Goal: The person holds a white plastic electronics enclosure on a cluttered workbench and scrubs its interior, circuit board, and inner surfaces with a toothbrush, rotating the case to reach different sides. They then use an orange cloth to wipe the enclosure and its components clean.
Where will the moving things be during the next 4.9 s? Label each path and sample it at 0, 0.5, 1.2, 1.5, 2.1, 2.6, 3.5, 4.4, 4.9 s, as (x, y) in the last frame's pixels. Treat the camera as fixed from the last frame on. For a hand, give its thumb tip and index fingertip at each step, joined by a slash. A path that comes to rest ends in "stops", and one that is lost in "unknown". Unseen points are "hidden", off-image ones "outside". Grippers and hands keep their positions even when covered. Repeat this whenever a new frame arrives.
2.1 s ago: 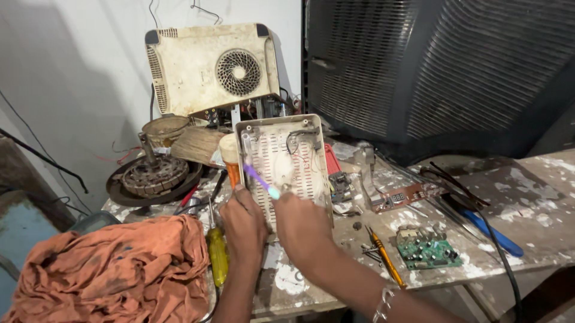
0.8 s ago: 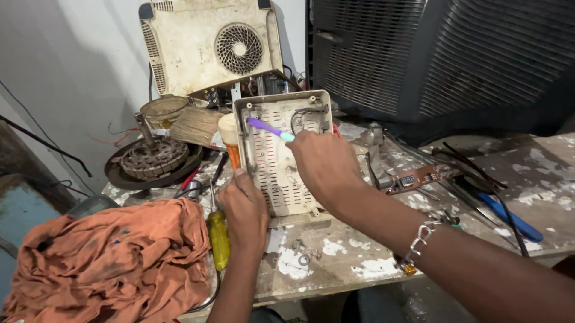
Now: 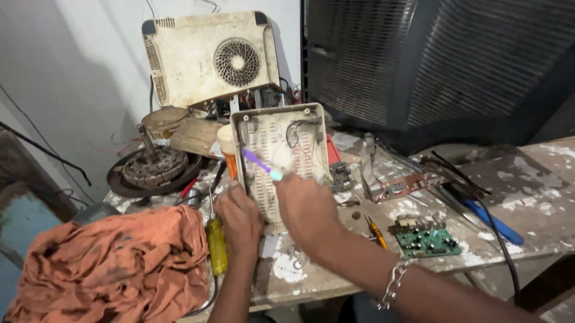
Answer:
purple toothbrush: (276, 175) (280, 206) (273, 117) (275, 155) (263, 134) (257, 163) (265, 104) (282, 127) (279, 121)
right hand: (277, 185)/(291, 195) (283, 217)/(298, 222) (301, 110)/(308, 118) (281, 156)/(292, 153) (271, 126)/(283, 126) (268, 159)/(278, 150) (277, 114)/(297, 101) (288, 135)/(306, 135) (286, 129)/(311, 127)

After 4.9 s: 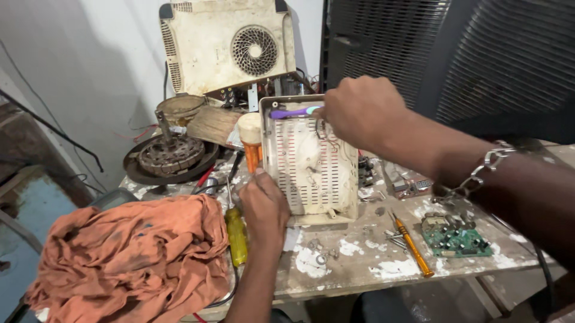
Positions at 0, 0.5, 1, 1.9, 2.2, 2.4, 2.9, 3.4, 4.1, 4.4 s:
purple toothbrush: (313, 110) (316, 117) (309, 116) (342, 115) (329, 153) (332, 163) (338, 139) (355, 152) (344, 160) (341, 156)
right hand: (320, 119)/(345, 118) (329, 121)/(338, 126) (311, 120)/(328, 130) (350, 132)/(349, 130) (345, 158)/(352, 163) (341, 169)/(347, 171) (347, 149)/(365, 151) (365, 155)/(382, 174) (350, 168)/(360, 179) (352, 181)/(350, 173)

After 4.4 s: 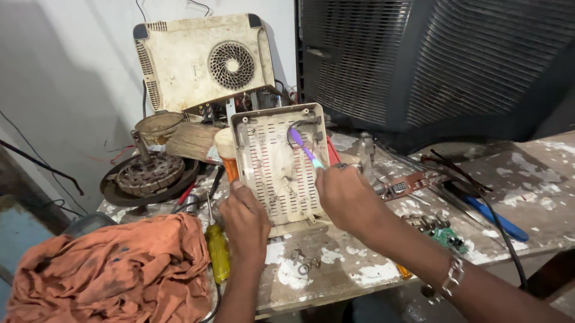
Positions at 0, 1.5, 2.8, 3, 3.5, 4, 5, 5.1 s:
white vented plastic enclosure: (282, 169) (279, 167) (281, 167) (281, 169) (281, 168) (279, 169) (306, 159) (304, 158)
purple toothbrush: (317, 164) (315, 155) (333, 164) (346, 123) (340, 124) (329, 124) (366, 151) (360, 158)
left hand: (239, 182)/(246, 190) (244, 177)/(250, 185) (242, 178)/(248, 186) (243, 178)/(248, 185) (241, 177)/(247, 183) (239, 176)/(247, 183) (258, 162)/(270, 176) (259, 150)/(270, 166)
right hand: (329, 188)/(326, 180) (324, 171)/(326, 173) (338, 174)/(346, 175) (371, 128)/(380, 130) (342, 130)/(358, 129) (344, 124)/(348, 125) (372, 159)/(363, 171) (364, 161)/(360, 162)

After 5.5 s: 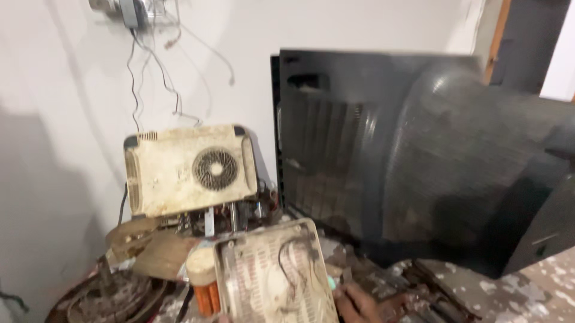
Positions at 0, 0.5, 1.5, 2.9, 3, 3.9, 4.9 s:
white vented plastic enclosure: (277, 292) (268, 299) (290, 299) outside outside outside outside
purple toothbrush: (332, 284) (345, 251) hidden (364, 292) stops
orange cloth: outside outside outside (213, 270) (183, 274) (316, 260) outside
left hand: (222, 284)/(233, 295) (217, 300)/(228, 314) (236, 305)/(236, 317) (177, 299)/(163, 257) (189, 286)/(160, 242) (277, 244)/(309, 270) (235, 311)/(229, 320)
right hand: (332, 287)/(334, 280) (356, 256)/(355, 251) (309, 262)/(305, 258) (188, 286)/(180, 288) (217, 234)/(182, 228) (286, 274)/(284, 243) (257, 313)/(253, 266)

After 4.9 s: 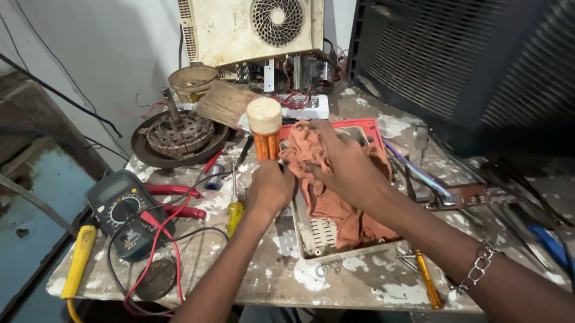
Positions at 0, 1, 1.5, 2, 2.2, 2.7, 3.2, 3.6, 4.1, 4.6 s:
white vented plastic enclosure: (341, 194) (346, 178) (346, 175) (349, 175) (343, 172) (343, 157) (342, 158) stops
orange cloth: (337, 187) (354, 171) (354, 170) (354, 175) (356, 181) (353, 163) (351, 163) (350, 177) (347, 170) (352, 176)
left hand: (288, 166)/(282, 173) (296, 141)/(301, 131) (299, 141)/(304, 133) (298, 140)/(292, 122) (289, 142)/(298, 134) (292, 120)/(290, 105) (289, 126)/(289, 113) (279, 120)/(289, 120) (283, 124)/(282, 110) (286, 124)/(285, 106)
right hand: (312, 170)/(313, 127) (320, 173)/(321, 138) (335, 160)/(327, 122) (335, 153)/(321, 116) (326, 195)/(311, 169) (328, 150)/(312, 121) (332, 148)/(316, 103) (316, 179)/(308, 164) (316, 145)/(302, 116) (315, 171)/(308, 150)

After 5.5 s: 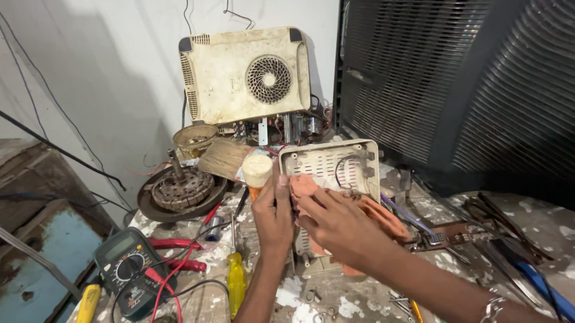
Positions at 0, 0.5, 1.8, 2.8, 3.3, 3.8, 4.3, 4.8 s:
white vented plastic enclosure: (332, 206) (331, 206) (323, 201) (320, 201) (322, 200) (322, 198) (326, 201) (327, 202)
orange cloth: (349, 220) (345, 215) (343, 211) (335, 221) (345, 236) (345, 234) (340, 223) (340, 236)
left hand: (282, 180)/(280, 164) (281, 183)/(282, 166) (276, 175)/(272, 162) (272, 176)/(267, 160) (271, 173)/(275, 167) (273, 174)/(284, 177) (275, 175)/(284, 178) (277, 176)/(281, 167)
right hand: (323, 235)/(313, 222) (316, 196)/(309, 173) (312, 178)/(310, 163) (315, 199)/(302, 180) (314, 244)/(301, 232) (315, 250)/(306, 230) (307, 216)/(301, 200) (327, 236)/(304, 214)

